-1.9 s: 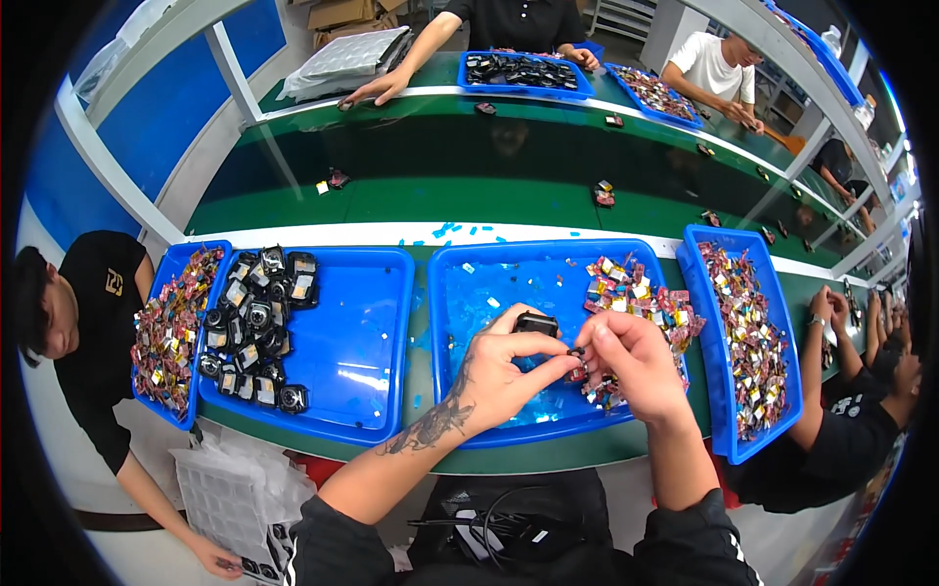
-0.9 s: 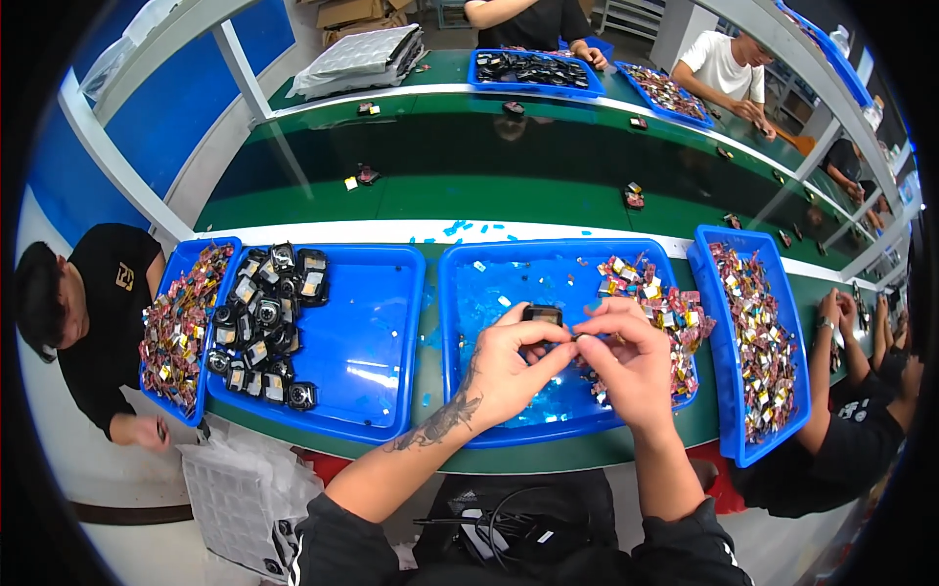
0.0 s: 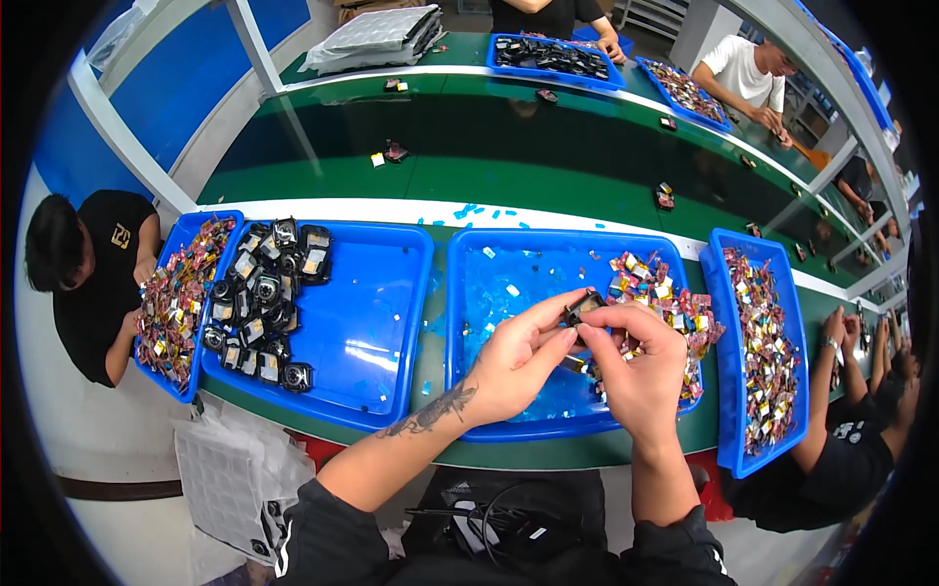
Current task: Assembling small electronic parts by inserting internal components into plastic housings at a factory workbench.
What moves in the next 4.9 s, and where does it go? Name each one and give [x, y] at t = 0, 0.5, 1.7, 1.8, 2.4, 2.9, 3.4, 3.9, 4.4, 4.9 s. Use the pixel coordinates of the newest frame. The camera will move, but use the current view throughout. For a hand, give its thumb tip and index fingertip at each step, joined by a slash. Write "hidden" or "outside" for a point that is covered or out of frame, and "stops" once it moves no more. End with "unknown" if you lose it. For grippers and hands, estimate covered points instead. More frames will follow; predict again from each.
black plastic housing: [581, 308] [593, 323] [581, 311] [580, 306] [571, 316] [573, 316] [573, 318] [575, 323] stops
red circuit board with battery: [578, 356] [584, 361] [594, 328] [601, 339] [600, 342] [598, 344] [597, 348] [594, 352] [583, 346] [585, 353]
left hand: [571, 336]/[585, 290] [568, 347]/[589, 309] [564, 324]/[590, 288] [571, 351]/[598, 325] [570, 345]/[589, 328] [573, 349]/[588, 331] [568, 352]/[584, 336] [574, 347]/[580, 338] [577, 351]/[592, 326] [575, 351]/[592, 318]
right hand: [587, 329]/[590, 318] [593, 340]/[604, 340] [613, 321]/[607, 321] [616, 324]/[611, 324] [628, 336]/[627, 324] [619, 336]/[612, 319] [610, 351]/[606, 332] [609, 349]/[609, 349] [599, 347]/[614, 326] [609, 359]/[614, 334]

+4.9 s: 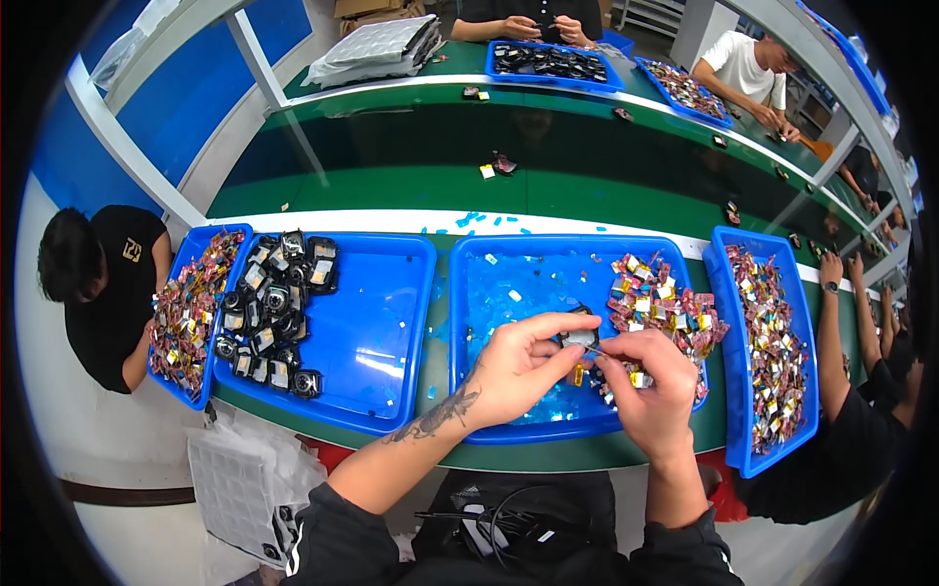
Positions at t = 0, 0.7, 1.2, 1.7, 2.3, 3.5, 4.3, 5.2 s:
black plastic housing: [578, 328] [599, 329] [602, 328] [471, 326] [585, 185] [718, 215] stops
red circuit board with battery: [584, 356] [602, 361] [604, 363] [501, 334] [571, 185] [723, 212] stops
black plastic housing: hidden hidden hidden hidden hidden [536, 290] [560, 313] [548, 314]
red circuit board with battery: hidden hidden hidden hidden hidden hidden [618, 335] [601, 369]
left hand: [576, 355]/[592, 321] [578, 358]/[584, 314] [578, 356]/[565, 316] [567, 320]/[539, 254] [331, 390]/[310, 365] [563, 296]/[559, 259] [598, 356]/[604, 336] [585, 349]/[583, 336]
right hand: [609, 361]/[612, 336] [597, 352]/[626, 321] [588, 350]/[621, 305] [589, 299]/[595, 247] [582, 193]/[594, 180] [663, 263]/[660, 262] [608, 333]/[616, 335] [607, 366]/[615, 359]

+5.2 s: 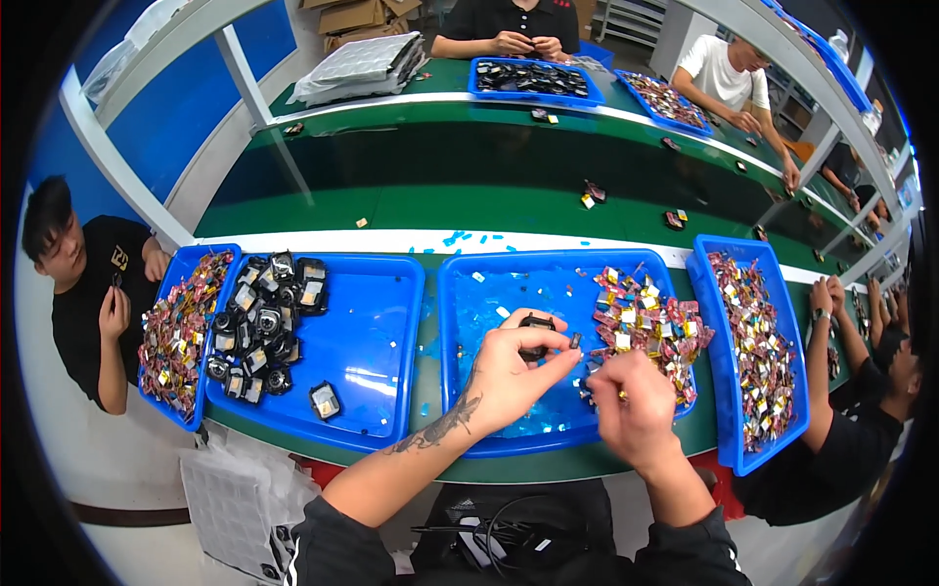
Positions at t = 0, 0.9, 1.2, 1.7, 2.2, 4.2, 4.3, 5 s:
black plastic housing: [536, 328] [526, 314] [549, 332] [581, 328] [587, 327] [589, 347] [586, 346] [539, 322]
red circuit board with battery: [590, 379] [581, 392] [566, 379] [576, 354] [585, 357] [584, 370] [581, 367] [521, 343]
left hand: [573, 361]/[570, 348] [534, 310]/[540, 297] [554, 330]/[556, 311] [569, 350]/[580, 318] [571, 355]/[578, 319] [578, 375]/[592, 340] [576, 374]/[590, 339] [556, 338]/[540, 270]
right hand: [595, 376]/[603, 369] [586, 383]/[588, 371] [572, 364]/[574, 355] [585, 344]/[588, 338] [586, 345]/[589, 339] [600, 367]/[624, 342] [598, 364]/[622, 341] [571, 326]/[583, 293]

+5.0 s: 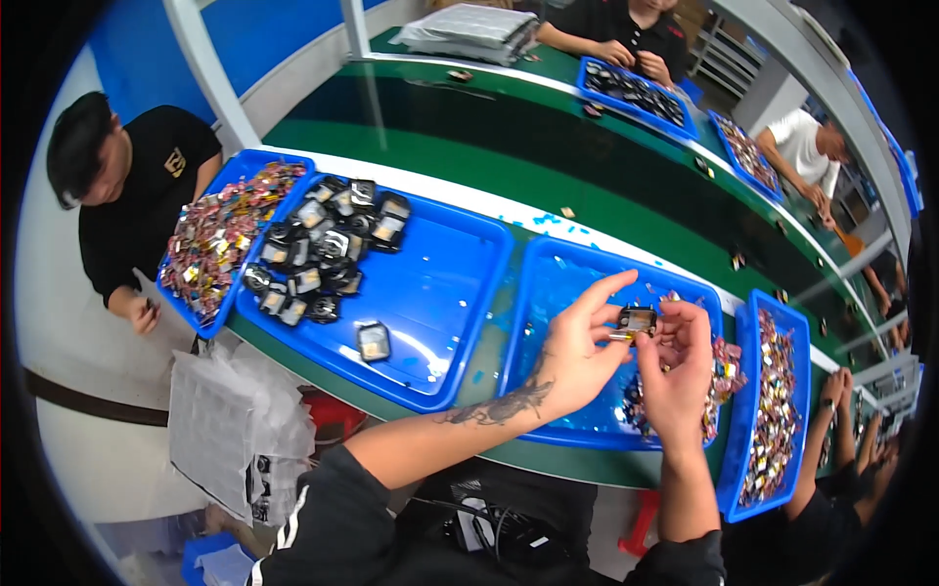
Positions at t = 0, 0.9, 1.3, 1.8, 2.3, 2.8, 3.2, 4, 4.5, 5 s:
black plastic housing: [637, 321] [677, 219] stops
red circuit board with battery: [624, 335] [680, 211] stops
black plastic housing: [374, 341] [446, 319] [606, 307] [617, 308] [624, 336] [625, 339] [615, 329] [631, 332] [643, 334] [642, 337]
red circuit board with battery: hidden hidden [658, 324] [645, 358] [634, 374] [644, 387] [620, 361] [617, 363] [620, 373] [624, 379]
left hand: [624, 341]/[625, 274] [452, 308]/[459, 284] [611, 299]/[610, 280] [628, 372]/[642, 334] [631, 386]/[632, 369] [629, 389]/[635, 375] [621, 370]/[622, 357] [617, 344]/[627, 324] [619, 356]/[634, 328] [619, 360]/[635, 333]
right hand: [637, 335]/[657, 307] [671, 235]/[673, 230] [662, 334]/[660, 319] [659, 362]/[660, 351] [646, 374]/[647, 365] [643, 365]/[644, 368] [643, 363]/[647, 344] [637, 347]/[644, 339] [635, 357]/[642, 349] [633, 357]/[638, 353]

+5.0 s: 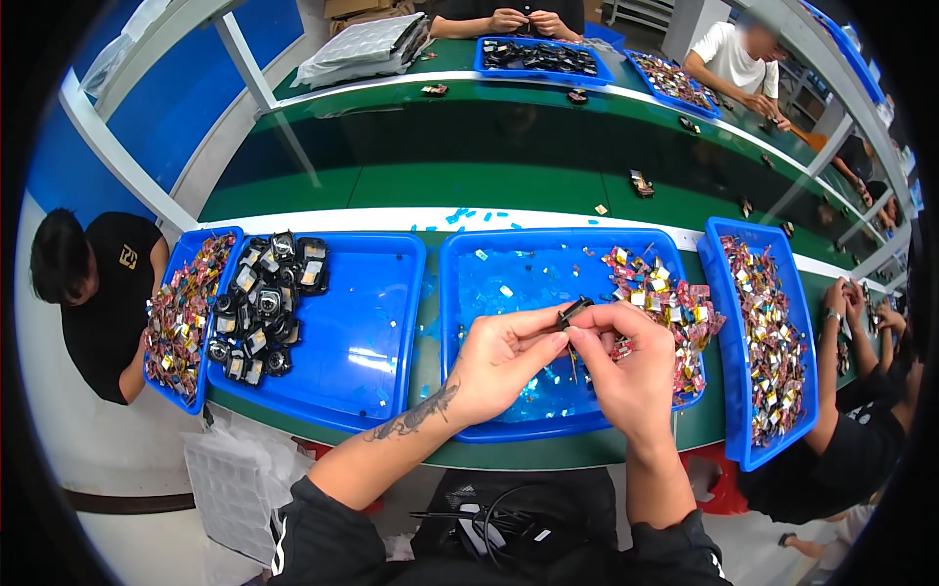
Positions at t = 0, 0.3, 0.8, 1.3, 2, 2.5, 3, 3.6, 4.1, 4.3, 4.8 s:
black plastic housing: [574, 311] [586, 319] [579, 306] [599, 339] [592, 341] [585, 335] [590, 333] [572, 178] [617, 181] stops
red circuit board with battery: [572, 359] [583, 362] [583, 350] [601, 377] [588, 370] [580, 361] [583, 361] [561, 170] [606, 174] stops
black plastic housing: hidden hidden hidden hidden hidden hidden hidden hidden [348, 288] [394, 284] [532, 294]
left hand: [562, 340]/[577, 305] [563, 344]/[579, 310] [551, 322]/[560, 284] [562, 364]/[596, 336] [573, 371]/[588, 348] [565, 361]/[582, 329] [570, 360]/[590, 334] [348, 274]/[339, 253] [351, 302]/[347, 282] [394, 283]/[393, 274] [557, 296]/[568, 269]
right hand: [576, 333]/[580, 327] [582, 338]/[609, 340] [574, 358]/[606, 331] [605, 368]/[600, 351] [589, 367]/[610, 343] [588, 358]/[616, 325] [583, 354]/[609, 317] [589, 187]/[604, 176] [625, 193]/[628, 191] [622, 270]/[628, 255] [627, 270]/[634, 266]

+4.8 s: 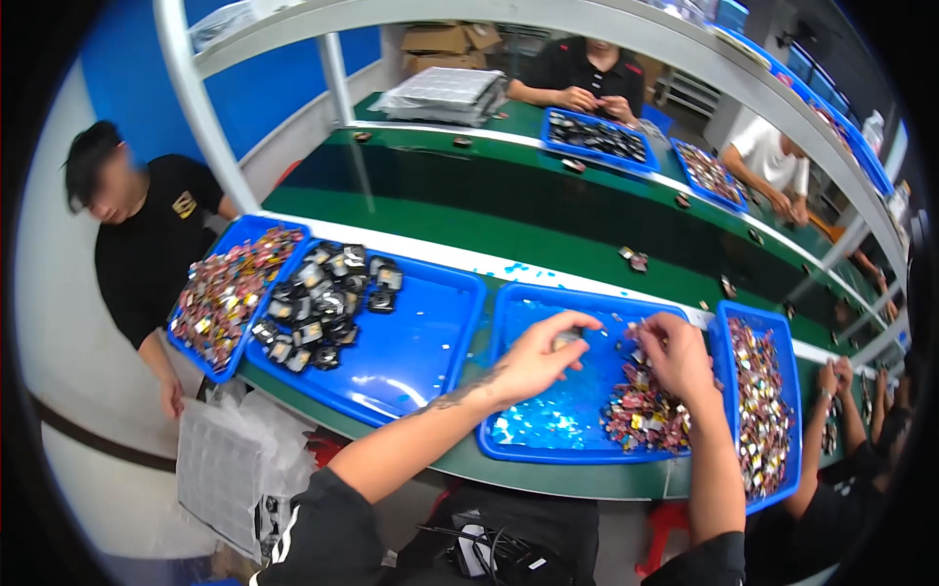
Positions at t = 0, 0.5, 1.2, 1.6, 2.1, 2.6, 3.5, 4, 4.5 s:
black plastic housing: [565, 341] [564, 335] [568, 360] [567, 361] [566, 369] [573, 374] [602, 367] [604, 376] [599, 360]
red circuit board with battery: [635, 333] [609, 376] [598, 394] [594, 389] [590, 402] [581, 420] [592, 399] [590, 411] [589, 394]
left hand: [586, 345]/[597, 325] [587, 384]/[599, 347] [589, 404]/[590, 392] [584, 400]/[588, 387] [587, 390]/[593, 384] [572, 368]/[574, 353] [583, 388]/[601, 360] [582, 393]/[601, 370] [582, 367]/[596, 333]
right hand: [642, 334]/[648, 331] [622, 366]/[615, 367] [607, 391]/[615, 381] [600, 393]/[610, 389] [600, 393]/[598, 376] [591, 410]/[591, 399] [599, 388]/[606, 380] [600, 390]/[613, 393] [588, 411]/[605, 389]

